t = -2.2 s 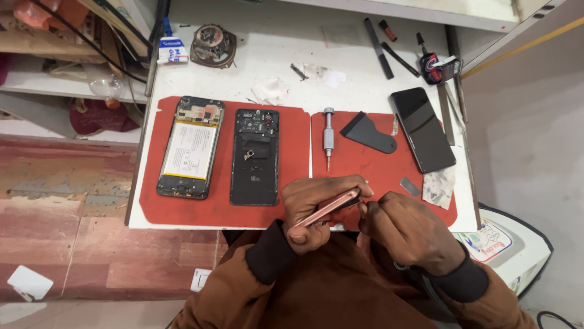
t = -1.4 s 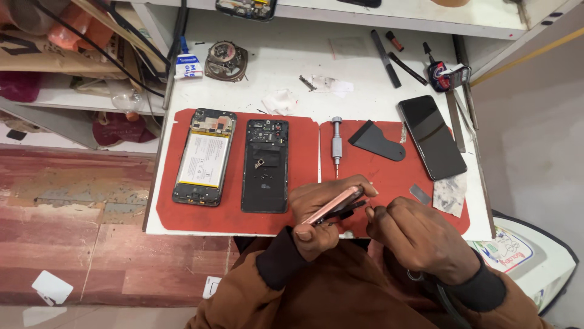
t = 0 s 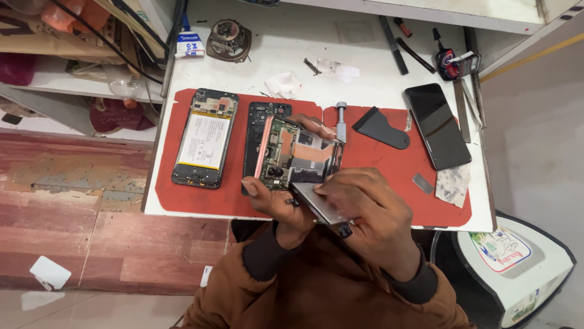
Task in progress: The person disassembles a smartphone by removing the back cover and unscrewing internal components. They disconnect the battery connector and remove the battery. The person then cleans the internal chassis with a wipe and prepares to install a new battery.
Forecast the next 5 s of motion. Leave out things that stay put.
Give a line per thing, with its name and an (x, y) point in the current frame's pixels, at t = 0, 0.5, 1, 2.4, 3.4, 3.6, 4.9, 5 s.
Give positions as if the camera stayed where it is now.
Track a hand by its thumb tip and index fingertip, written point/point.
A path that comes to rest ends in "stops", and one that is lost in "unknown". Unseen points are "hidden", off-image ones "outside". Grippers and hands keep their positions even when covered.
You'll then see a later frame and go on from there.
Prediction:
pink-edged open smartphone chassis: (299, 157) (292, 173) (296, 184) (187, 170) (191, 170) (195, 168) (203, 170) (203, 170)
white-labelled phone battery: (319, 206) (321, 207) (327, 214) (347, 189) (342, 184) (345, 181) (345, 192) (346, 193)
clear plastic adhesive film: hidden hidden hidden (208, 174) (210, 175) (213, 174) (220, 176) (220, 176)
left hand: (240, 185)/(305, 133) (241, 226)/(299, 143) (240, 244)/(302, 154) (88, 215)/(176, 147) (91, 203)/(177, 143) (99, 200)/(187, 145) (114, 198)/(193, 143) (115, 199)/(194, 143)
right hand: (322, 205)/(325, 189) (320, 205)/(327, 185) (325, 211)/(336, 193) (327, 201)/(341, 169) (327, 191)/(337, 163) (335, 181)/(342, 157) (333, 187)/(339, 171) (335, 187)/(340, 174)

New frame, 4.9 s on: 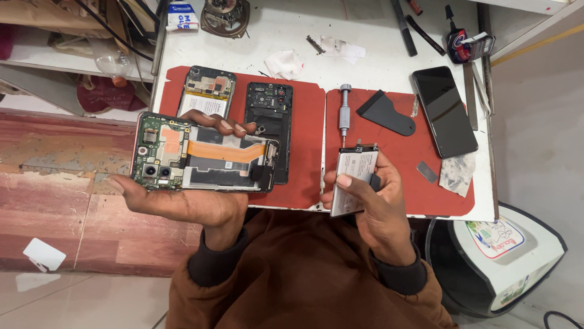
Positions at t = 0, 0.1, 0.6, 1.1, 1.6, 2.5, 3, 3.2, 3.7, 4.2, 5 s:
pink-edged open smartphone chassis: (204, 155) (204, 155) (206, 156) (209, 156) (207, 159) (176, 163) (170, 175) (168, 175) (157, 171) (157, 165) (164, 154)
white-labelled phone battery: (353, 181) (354, 182) (362, 186) (341, 176) (348, 187) (325, 184) (326, 176) (327, 173) (300, 109) (268, 87) (263, 98)
clear plastic adhesive film: (223, 162) (223, 161) (224, 162) (227, 162) (226, 164) (195, 167) (187, 177) (185, 177) (174, 174) (172, 169) (178, 162)
left hand: (108, 183)/(193, 125) (109, 185)/(194, 126) (110, 186)/(199, 126) (116, 180)/(203, 126) (110, 183)/(199, 127) (83, 196)/(148, 133) (76, 209)/(125, 135) (71, 208)/(124, 135) (65, 197)/(152, 143) (67, 183)/(141, 131) (75, 158)/(160, 111)
right hand: (341, 175)/(347, 159) (343, 175)/(349, 162) (355, 171)/(355, 169) (346, 163)/(339, 154) (336, 165)/(334, 159) (312, 197)/(314, 154) (316, 213)/(315, 135) (314, 205)/(312, 136) (301, 102)/(287, 82) (261, 84)/(248, 59) (255, 97)/(244, 74)

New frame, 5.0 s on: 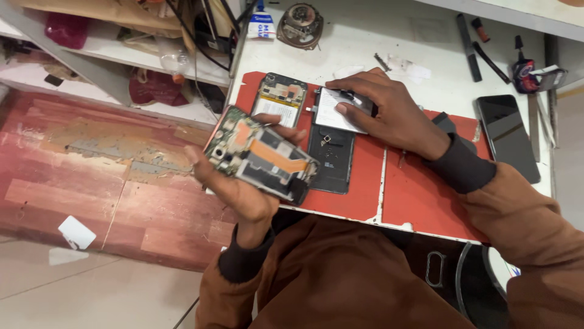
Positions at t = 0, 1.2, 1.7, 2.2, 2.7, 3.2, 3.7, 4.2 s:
pink-edged open smartphone chassis: (260, 157) (355, 167) (328, 150) (388, 141) (390, 161) (401, 160) (375, 148) (369, 143)
white-labelled phone battery: (343, 111) (370, 113) stops
clear plastic adhesive film: (272, 165) (371, 169) (343, 160) (389, 148) (387, 160) (396, 162) (393, 159) (379, 156)
left hand: (187, 153)/(259, 116) (307, 183)/(373, 139) (251, 157)/(325, 113) (352, 132)/(406, 103) (360, 168)/(383, 132) (412, 176)/(391, 118) (380, 145)/(410, 127) (379, 147)/(389, 119)
right hand: (338, 110)/(329, 86) (354, 197)/(357, 185) (450, 144)/(435, 157) (374, 173)/(384, 170) (390, 171)/(391, 182) (421, 163)/(411, 178) (410, 170)/(410, 170) (372, 198)/(382, 188)

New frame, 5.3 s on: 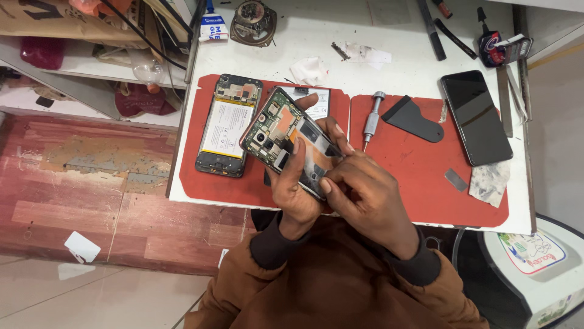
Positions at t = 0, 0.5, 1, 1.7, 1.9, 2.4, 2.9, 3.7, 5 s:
pink-edged open smartphone chassis: (294, 143) (283, 143) (292, 145) (306, 143) (300, 139) (304, 143) (303, 140) (311, 152) (299, 146)
clear plastic adhesive film: (312, 156) (302, 155) (307, 158) (317, 154) (313, 153) (313, 152) (311, 152) (318, 167) (306, 158)
left hand: (298, 148)/(310, 117) (287, 143)/(299, 105) (297, 149)/(320, 110) (291, 132)/(331, 98) (277, 124)/(324, 97) (273, 118)/(328, 97) (288, 126)/(326, 105) (288, 127)/(342, 112) (279, 119)/(326, 99)
right hand: (319, 184)/(329, 182) (306, 204)/(315, 180) (311, 200)/(317, 193) (328, 180)/(332, 180) (345, 172)/(342, 171) (333, 186)/(342, 167) (305, 194)/(319, 184) (325, 186)/(332, 192) (313, 203)/(316, 173)

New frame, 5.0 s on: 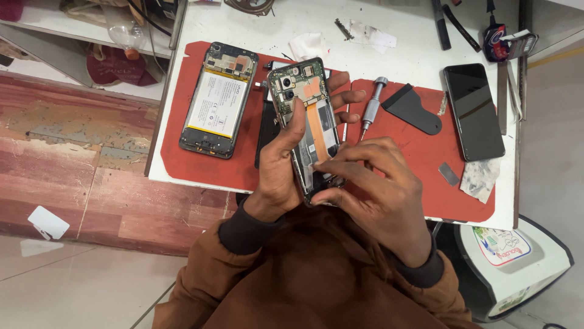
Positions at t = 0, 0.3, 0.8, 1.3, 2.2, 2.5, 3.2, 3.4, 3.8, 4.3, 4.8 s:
pink-edged open smartphone chassis: (308, 130) (300, 126) (303, 136) (291, 125) (294, 121) (297, 120) (304, 124) (305, 125) (300, 119) (298, 118) (329, 125)
clear plastic adhesive film: (314, 143) (311, 141) (315, 147) (306, 139) (307, 134) (310, 134) (315, 138) (316, 139) (309, 131) (310, 130) (339, 139)
left hand: (289, 99)/(340, 81) (277, 107)/(330, 76) (300, 161)/(334, 91) (266, 117)/(315, 77) (276, 106)/(323, 77) (280, 103)/(326, 77) (289, 100)/(334, 82) (292, 96)/(337, 83) (278, 93)/(322, 72) (273, 95)/(321, 72) (332, 128)/(360, 90)
right hand: (317, 193)/(324, 161) (340, 180)/(346, 161) (326, 180)/(335, 171) (324, 179)/(330, 163) (326, 183)/(328, 161) (317, 215)/(323, 168) (315, 208)/(324, 173) (318, 205)/(324, 178) (315, 200)/(322, 179) (334, 187)/(325, 177) (322, 206)/(346, 168)

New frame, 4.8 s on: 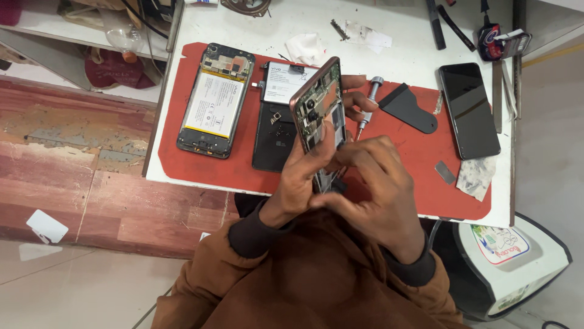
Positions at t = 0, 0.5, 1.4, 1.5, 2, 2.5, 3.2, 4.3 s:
pink-edged open smartphone chassis: (321, 123) (332, 139) (330, 141) (327, 140) (325, 141) (322, 137) (323, 137) (319, 141)
clear plastic adhesive film: (331, 137) (332, 158) (365, 147) (364, 146) (350, 146) (349, 144) (347, 144) (341, 142)
left hand: (323, 126)/(351, 89) (323, 114)/(363, 96) (301, 108)/(333, 96) (312, 114)/(330, 96) (344, 143)/(339, 100) (347, 143)/(334, 97) (352, 156)/(337, 75) (343, 144)/(328, 94)
right hand: (316, 204)/(339, 167) (334, 178)/(343, 180) (391, 172)/(385, 173) (387, 169)/(383, 170) (363, 170)/(376, 168) (352, 164)/(371, 125) (356, 178)/(362, 160) (348, 150)/(365, 127)

